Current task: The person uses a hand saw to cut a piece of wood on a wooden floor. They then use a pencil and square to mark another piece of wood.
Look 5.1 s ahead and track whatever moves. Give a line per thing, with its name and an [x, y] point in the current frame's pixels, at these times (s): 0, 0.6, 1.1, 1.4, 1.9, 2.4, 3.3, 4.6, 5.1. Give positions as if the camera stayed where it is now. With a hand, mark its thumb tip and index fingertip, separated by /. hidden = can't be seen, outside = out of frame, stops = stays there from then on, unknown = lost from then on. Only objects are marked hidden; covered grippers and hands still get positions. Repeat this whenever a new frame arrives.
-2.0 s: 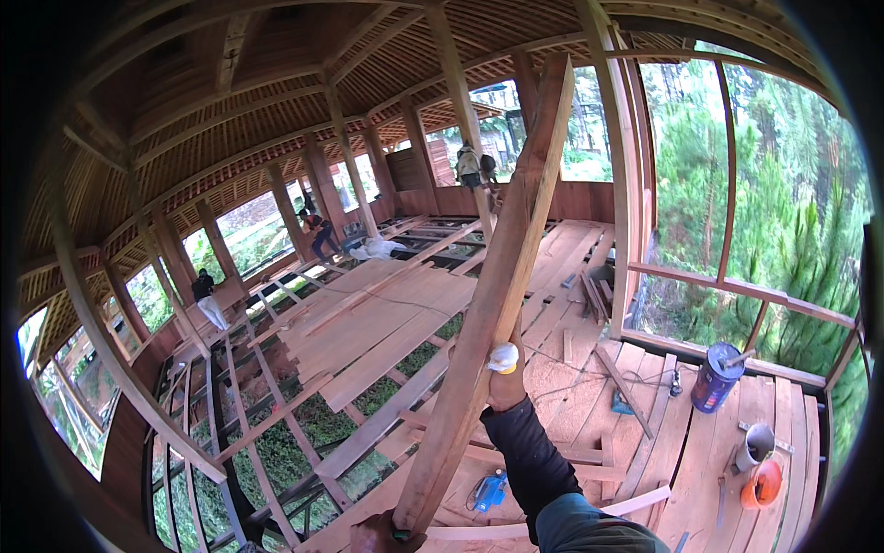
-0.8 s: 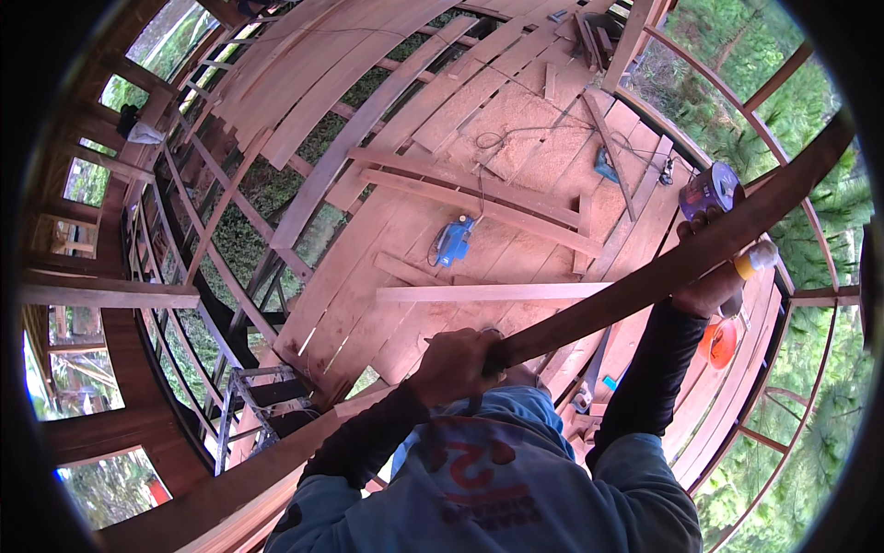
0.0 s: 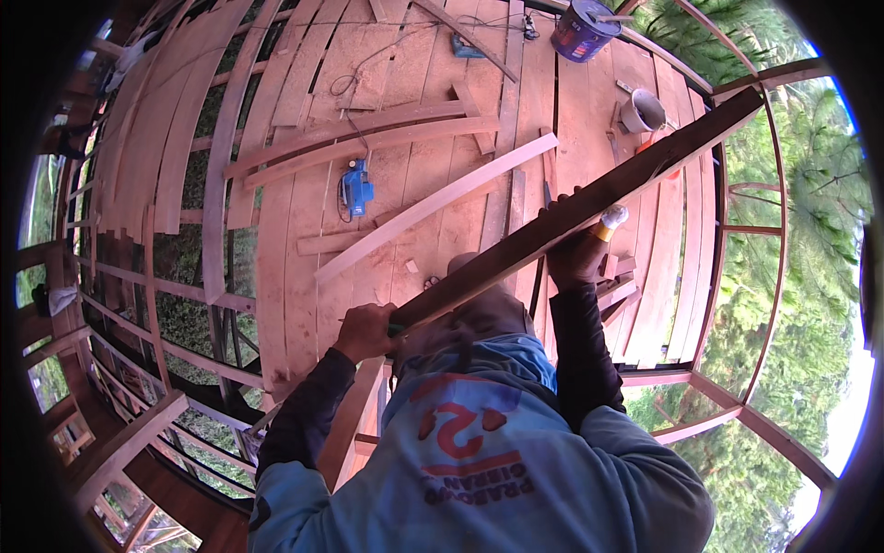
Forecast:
long brown wooden beam: [470, 281] [460, 291] [507, 268] [490, 257] [443, 253] [458, 244] [445, 245] [445, 245] [466, 228]
green pencil: [396, 329] [428, 298] [447, 279] [457, 270] [415, 262] [398, 260] [417, 210] [519, 196] [587, 231]
left hand: [405, 336]/[394, 316] [418, 325]/[417, 306] [462, 302]/[461, 287] [453, 283]/[451, 270] [406, 269]/[407, 263] [399, 271]/[401, 259] [418, 225]/[408, 207] [521, 200]/[526, 192] [497, 225]/[488, 207]
right hand: [610, 210]/[577, 190] [613, 230]/[592, 217] [613, 229]/[598, 224] [581, 221]/[570, 221] [510, 226]/[503, 223] [493, 232]/[489, 228] [504, 193]/[498, 186] [521, 205]/[518, 195] [579, 225]/[579, 224]

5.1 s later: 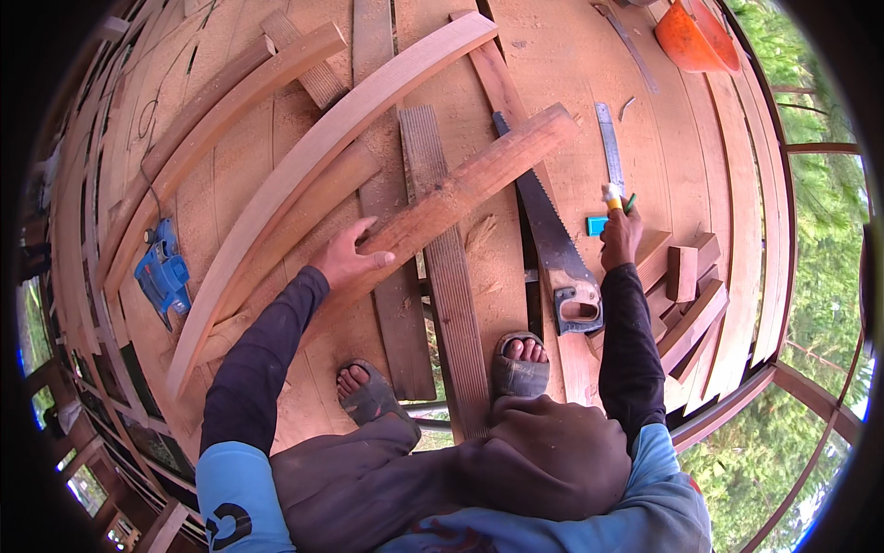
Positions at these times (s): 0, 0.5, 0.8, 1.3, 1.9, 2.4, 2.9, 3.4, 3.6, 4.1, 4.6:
long brown wooden beam: [352, 272] [367, 286] [375, 299] [372, 292] [344, 314] [343, 305] [367, 289] stops
metal try square with teal handle: [612, 166] [614, 182] [614, 182] [614, 183] [641, 176] [455, 195] [401, 226] [454, 283] [443, 261] [444, 234] [437, 226]
green pencil: [630, 203] [631, 227] [628, 224] [630, 228] [663, 236] [545, 237] [490, 261] [489, 255] [488, 252] [495, 263] [500, 278]
left hand: [392, 258]/[372, 217] [398, 295]/[372, 264] [399, 301]/[385, 275] [399, 304]/[383, 271] [343, 337]/[337, 306] [362, 296]/[347, 262] [452, 296]/[459, 302] [408, 238]/[397, 203] [409, 231]/[393, 202] [409, 217]/[401, 206] [418, 222]/[411, 208]
right hand: [608, 194]/[606, 192] [616, 219]/[639, 226] [606, 214]/[629, 228] [619, 220]/[615, 220] [641, 231]/[633, 222] [517, 259]/[511, 246] [466, 291]/[457, 277] [508, 240]/[475, 237] [484, 269]/[461, 253] [474, 283]/[469, 260] [480, 291]/[473, 272]

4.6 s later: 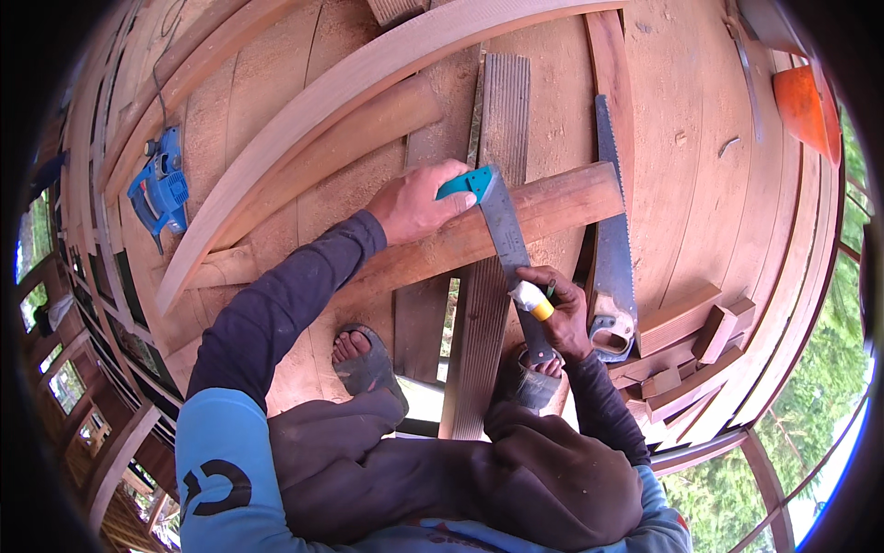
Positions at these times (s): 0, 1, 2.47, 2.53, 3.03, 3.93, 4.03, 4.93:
metal try square with teal handle: [504, 228] [476, 200] [501, 201] [503, 201] [503, 201] [505, 245] [508, 250] [512, 256]
green pencil: [548, 292] hidden hidden hidden hidden [629, 259] [618, 237] [546, 235]
left hand: [472, 200]/[466, 175] [471, 214]/[450, 205] [471, 215]/[462, 187] [470, 215]/[462, 186] [482, 234]/[465, 182] [491, 229]/[454, 188] stops
right hand: [521, 299]/[519, 274] [514, 325]/[523, 295] [514, 319]/[521, 301] [516, 320]/[521, 302] [516, 313]/[521, 295] [644, 258]/[635, 238] [623, 253]/[616, 234] [542, 257]/[540, 223]

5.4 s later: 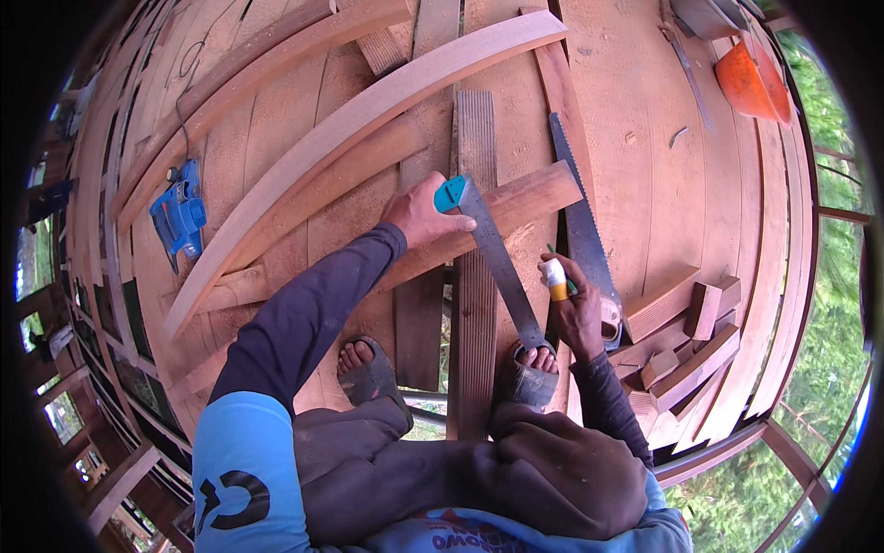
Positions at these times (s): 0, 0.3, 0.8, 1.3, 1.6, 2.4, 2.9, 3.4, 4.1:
long brown wooden beam: [398, 268] [398, 268] [376, 266] [395, 287] [398, 292] [326, 342] [335, 326] [353, 315] [333, 268]
metal try square with teal handle: [490, 242] [494, 251] [624, 227] [670, 219] [666, 231] [657, 238] stops
green pencil: [562, 272] [530, 303] [638, 283] [660, 267] [670, 260] hidden hidden hidden [673, 258]
left hand: [474, 226]/[438, 201] [475, 231]/[444, 196] [421, 263]/[404, 236] [435, 289]/[419, 255] [434, 293]/[426, 262] [437, 301]/[428, 272] [451, 288]/[444, 257] [442, 295]/[441, 254] [405, 246]/[405, 204]
right hand: [548, 280]/[548, 262] [501, 296]/[506, 285] [618, 267]/[615, 263] [660, 254]/[663, 247] [649, 257]/[668, 244] [650, 235]/[649, 227] [662, 232]/[672, 225] [673, 236]/[678, 226] [500, 279]/[501, 255]

